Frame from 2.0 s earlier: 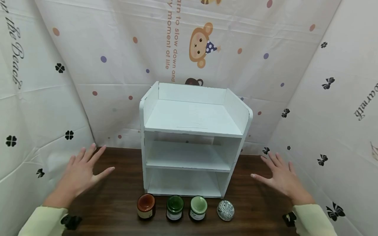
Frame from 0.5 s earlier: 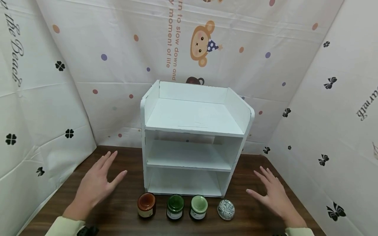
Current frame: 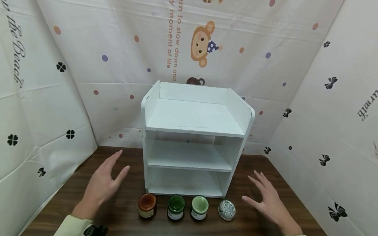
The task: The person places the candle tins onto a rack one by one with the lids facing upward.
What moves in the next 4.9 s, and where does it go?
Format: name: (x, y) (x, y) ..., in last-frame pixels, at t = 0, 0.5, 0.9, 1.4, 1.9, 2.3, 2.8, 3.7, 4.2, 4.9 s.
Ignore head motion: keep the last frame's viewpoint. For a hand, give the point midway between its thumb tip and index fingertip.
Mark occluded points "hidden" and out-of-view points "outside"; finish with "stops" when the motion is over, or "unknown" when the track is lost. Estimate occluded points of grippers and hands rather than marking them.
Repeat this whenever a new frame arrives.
left hand: (124, 160) (131, 159) (137, 157) (145, 154) (148, 153) (149, 152) stops
right hand: (248, 188) (244, 193) (241, 197) (238, 199) (234, 203) (233, 205) (229, 209) (226, 211) stops

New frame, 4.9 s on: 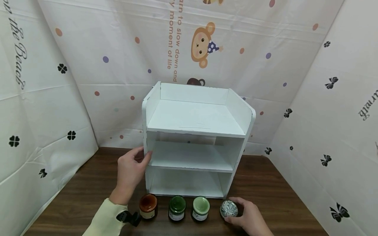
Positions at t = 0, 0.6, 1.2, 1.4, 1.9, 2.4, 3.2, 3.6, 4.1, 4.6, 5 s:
green and white leaf-patterned candle tin: (229, 210) (229, 209) (228, 208) (229, 206) (229, 204) (226, 202) (224, 200) (222, 199) (221, 197) (219, 196) (218, 195)
right hand: (228, 212) (229, 211) (228, 210) (228, 209) (229, 207) (226, 204) (224, 201) (222, 201) (220, 199) stops

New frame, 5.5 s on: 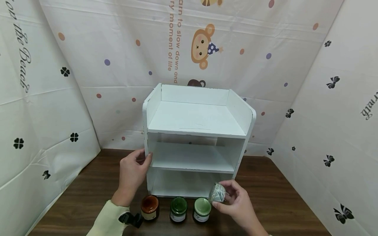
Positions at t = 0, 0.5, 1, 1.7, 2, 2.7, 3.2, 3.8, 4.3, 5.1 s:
green and white leaf-patterned candle tin: (217, 193) (217, 193) (217, 190) (215, 190) (215, 190) (215, 188) (214, 188) (214, 187) (215, 186) (216, 185)
right hand: (218, 197) (218, 196) (219, 192) (216, 193) (217, 193) (216, 192) (216, 191) (215, 191) (215, 189) (216, 187)

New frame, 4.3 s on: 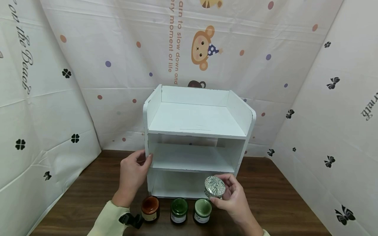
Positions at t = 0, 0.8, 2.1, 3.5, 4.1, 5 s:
green and white leaf-patterned candle tin: (215, 187) (216, 186) (214, 183) (209, 179) (206, 176) (202, 169)
right hand: (215, 190) (216, 188) (214, 185) (210, 181) (206, 178) (202, 171)

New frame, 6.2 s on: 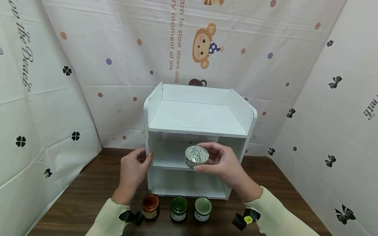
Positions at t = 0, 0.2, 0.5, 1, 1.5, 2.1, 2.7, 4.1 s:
green and white leaf-patterned candle tin: (197, 157) (196, 155) (195, 153) (194, 148) (192, 144) (191, 139) (190, 133) (185, 122)
right hand: (197, 158) (196, 156) (195, 154) (195, 150) (192, 146) (190, 141) (190, 134) (185, 122)

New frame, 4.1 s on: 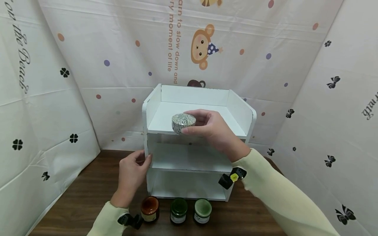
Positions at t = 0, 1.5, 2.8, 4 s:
green and white leaf-patterned candle tin: (184, 123) (170, 117) (164, 115) (163, 118)
right hand: (183, 124) (170, 116) (164, 114) (163, 116)

